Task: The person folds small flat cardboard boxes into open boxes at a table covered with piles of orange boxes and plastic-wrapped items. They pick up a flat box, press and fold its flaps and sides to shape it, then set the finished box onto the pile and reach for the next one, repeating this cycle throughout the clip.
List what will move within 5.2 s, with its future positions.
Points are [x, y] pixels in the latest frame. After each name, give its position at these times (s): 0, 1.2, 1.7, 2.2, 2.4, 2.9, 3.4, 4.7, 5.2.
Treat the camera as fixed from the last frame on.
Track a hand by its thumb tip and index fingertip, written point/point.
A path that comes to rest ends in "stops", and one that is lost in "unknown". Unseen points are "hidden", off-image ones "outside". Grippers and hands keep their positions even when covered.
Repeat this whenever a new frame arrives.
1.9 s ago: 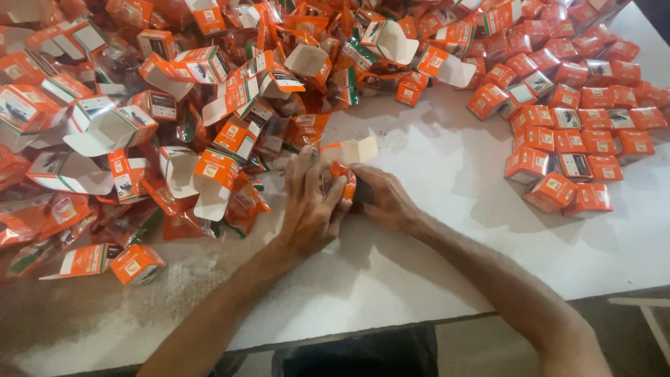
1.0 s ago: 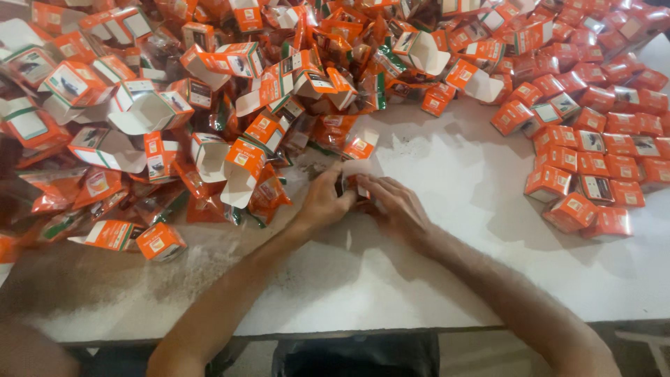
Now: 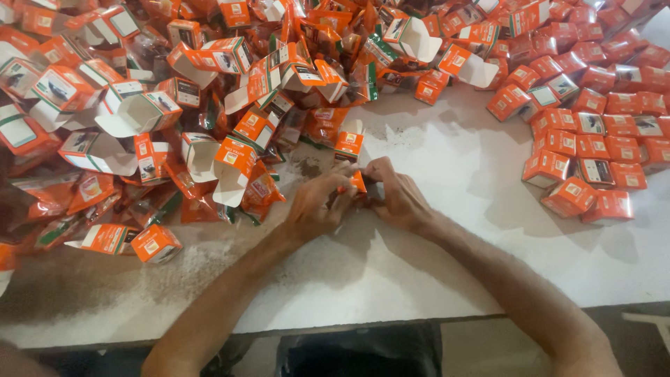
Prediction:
orange cardboard box: [358, 185] [466, 104] stops
orange cardboard box: [349, 143] [367, 167] [376, 189] [361, 191] [358, 189] [351, 187] [350, 192] [435, 109] [435, 109]
orange cardboard box: hidden hidden hidden [298, 165] [298, 165] [298, 165] [298, 165] [324, 164] [356, 187]
orange plastic-wrapped item: [326, 124] [336, 128] [364, 193] [356, 187] [358, 184] hidden hidden hidden hidden
left hand: [354, 190]/[351, 183] [343, 135]/[340, 102] [360, 202]/[358, 192] [361, 194]/[358, 180] [355, 185]/[356, 174] [354, 181]/[352, 175] [350, 184]/[348, 183] [328, 190]/[316, 162] [288, 203]/[273, 172]
right hand: [369, 198]/[374, 166] [367, 186]/[377, 158] [363, 206]/[364, 175] [361, 208]/[361, 172] [359, 209]/[361, 174] [357, 212]/[358, 177] [351, 211]/[356, 189] [348, 209]/[367, 156] [352, 210]/[356, 175]

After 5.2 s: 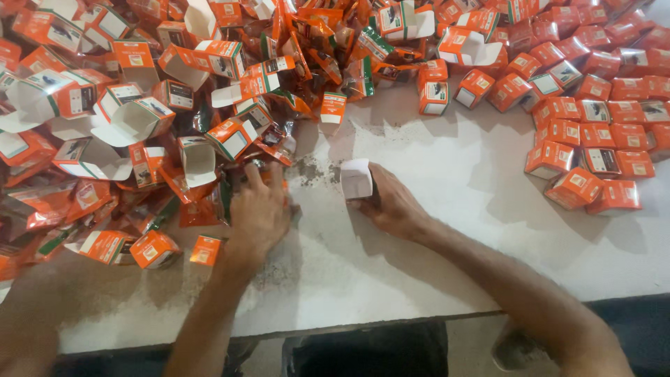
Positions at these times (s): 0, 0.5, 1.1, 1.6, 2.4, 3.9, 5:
orange cardboard box: [357, 181] [363, 189] [359, 191] [348, 192] [349, 198] [463, 123] [463, 123]
orange cardboard box: [332, 108] [332, 108] [332, 108] [332, 108] [332, 108] [363, 177] [365, 202]
orange plastic-wrapped item: [268, 180] [343, 203] [357, 192] [344, 191] hidden hidden hidden
orange plastic-wrapped item: hidden [262, 171] [262, 171] [262, 171] [262, 171] [262, 171] [346, 204]
left hand: [289, 202]/[272, 170] [334, 208]/[328, 209] [351, 194]/[351, 180] [342, 183]/[332, 181] [338, 201]/[351, 184] [364, 155]/[362, 154] [341, 215]/[347, 201]
right hand: [355, 204]/[357, 168] [358, 206]/[359, 180] [357, 216]/[350, 179] [352, 212]/[353, 178] [359, 216]/[363, 184] [381, 186]/[371, 147] [354, 216]/[349, 192]

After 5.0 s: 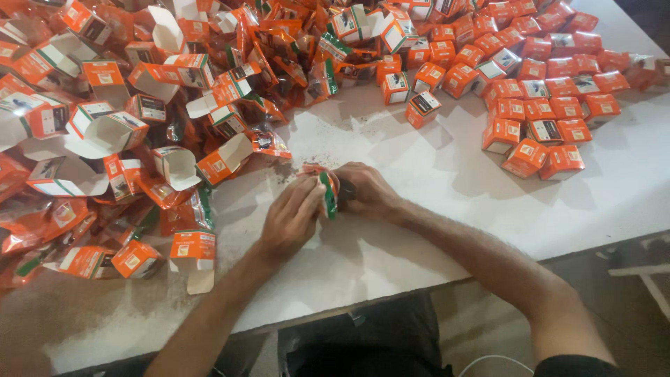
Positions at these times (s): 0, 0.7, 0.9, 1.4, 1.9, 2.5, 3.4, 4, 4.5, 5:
orange cardboard box: [341, 188] [326, 188] [328, 185] [317, 184] [324, 184] [324, 186] [395, 103] stops
orange cardboard box: [224, 160] [224, 160] [224, 160] [224, 160] [224, 160] [224, 160] [311, 164] [332, 171] [336, 176] [338, 176]
orange plastic-wrapped item: [268, 145] [268, 145] [268, 145] [268, 145] [268, 145] [268, 145] [268, 145] [271, 140] [312, 171] [331, 173]
left hand: [320, 204]/[323, 188] [322, 185]/[317, 168] [323, 176]/[321, 174] [308, 182]/[313, 183] [319, 194]/[320, 174] [323, 197]/[320, 186] [314, 194]/[303, 163] [289, 180]/[283, 134] [323, 185]/[306, 173] [330, 192]/[329, 176]
right hand: [333, 206]/[327, 183] [336, 209]/[322, 180] [334, 204]/[335, 166] [337, 200]/[325, 172] [334, 203]/[327, 182] [333, 204]/[341, 172] [319, 206]/[329, 152] [339, 193]/[332, 154] [337, 200]/[337, 180] [337, 202]/[333, 168]

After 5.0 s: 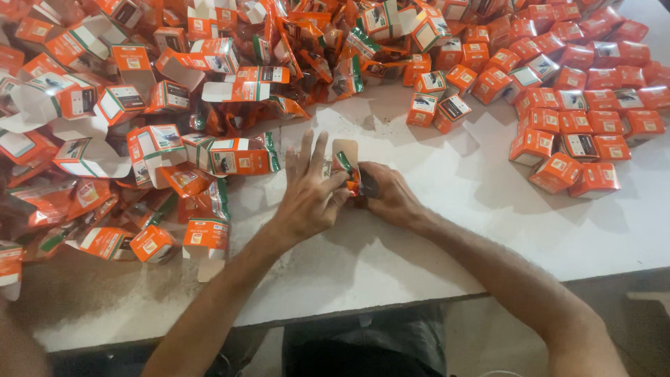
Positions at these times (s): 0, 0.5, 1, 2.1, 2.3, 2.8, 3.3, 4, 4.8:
orange cardboard box: [356, 180] [351, 180] [347, 179] [351, 182] [349, 182] [400, 120] stops
orange cardboard box: [234, 157] [234, 157] [234, 157] [234, 157] [234, 157] [241, 141] [341, 177] [349, 180] [339, 179]
orange plastic-wrapped item: [265, 154] [265, 154] [265, 154] [265, 154] [265, 154] [265, 154] [266, 154] [352, 179] [336, 179]
left hand: [346, 194]/[346, 178] [342, 177]/[318, 143] [343, 177]/[345, 163] [339, 196]/[345, 184] [348, 210]/[345, 194] [260, 159]/[236, 132] [272, 167]/[272, 146] [345, 188]/[345, 175] [340, 177]/[340, 170]
right hand: [352, 204]/[351, 169] [353, 204]/[348, 166] [354, 200]/[347, 170] [356, 198]/[363, 171] [351, 203]/[352, 164] [338, 197]/[350, 142] [342, 196]/[349, 163] [349, 202]/[354, 177] [349, 199]/[346, 172]

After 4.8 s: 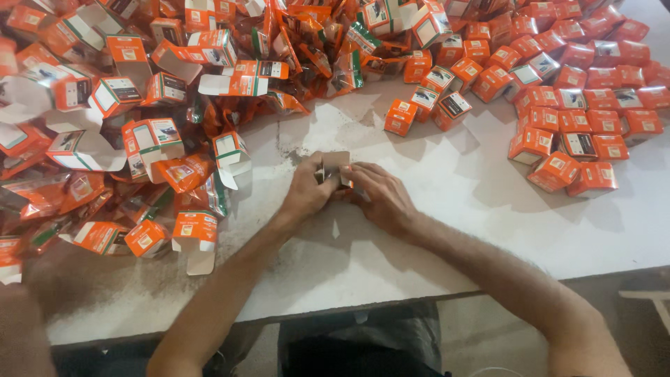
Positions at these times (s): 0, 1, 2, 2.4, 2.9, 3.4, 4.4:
orange cardboard box: [337, 176] [348, 180] [391, 137] [409, 118] stops
orange cardboard box: [230, 152] [230, 152] [286, 161] [354, 163] [345, 174] [350, 172] [337, 176]
flattened orange cardboard box: [246, 79] [246, 79] [246, 79] [239, 78] [266, 137] [273, 150] [273, 150]
orange plastic-wrapped item: [287, 103] [287, 103] [287, 103] [290, 105] [300, 154] [342, 175] [335, 181]
left hand: [338, 174]/[338, 167] [335, 191]/[340, 176] [277, 170]/[285, 152] [294, 124]/[299, 88] [307, 156]/[301, 138] [334, 193]/[342, 167] [323, 171]/[327, 172]
right hand: [347, 197]/[345, 169] [359, 197]/[362, 169] [361, 153]/[376, 99] [348, 183]/[357, 144] [349, 197]/[347, 171] [353, 198]/[347, 171] [348, 198]/[340, 169]

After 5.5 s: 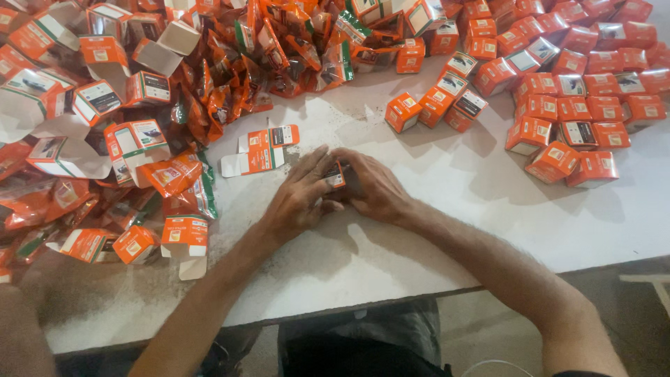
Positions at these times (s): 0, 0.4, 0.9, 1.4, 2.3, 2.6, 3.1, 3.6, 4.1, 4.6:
orange cardboard box: [465, 110] [500, 115] hidden hidden hidden hidden hidden hidden hidden hidden
orange cardboard box: [451, 85] [470, 86] [457, 82] stops
orange cardboard box: [434, 105] [473, 110] hidden hidden hidden hidden hidden hidden hidden hidden
orange cardboard box: [338, 177] [420, 104] hidden hidden hidden hidden hidden hidden hidden hidden
flattened orange cardboard box: [262, 150] [268, 146] [316, 168] [312, 181] [300, 224] [307, 244] [34, 230] [18, 251] hidden hidden
left hand: [340, 207]/[330, 189] [278, 159]/[258, 130] [333, 188]/[316, 155] [314, 198]/[301, 173] [318, 226]/[276, 199] [320, 221]/[290, 211] outside outside [236, 7]/outside [173, 193]/[151, 168]
right hand: [340, 197]/[337, 153] [398, 111]/[417, 77] [336, 184]/[334, 139] [340, 171]/[332, 138] [336, 195]/[326, 146] [334, 195]/[325, 145] [335, 194]/[323, 150] [329, 191]/[314, 150] [332, 193]/[316, 151] [287, 260]/[265, 188]

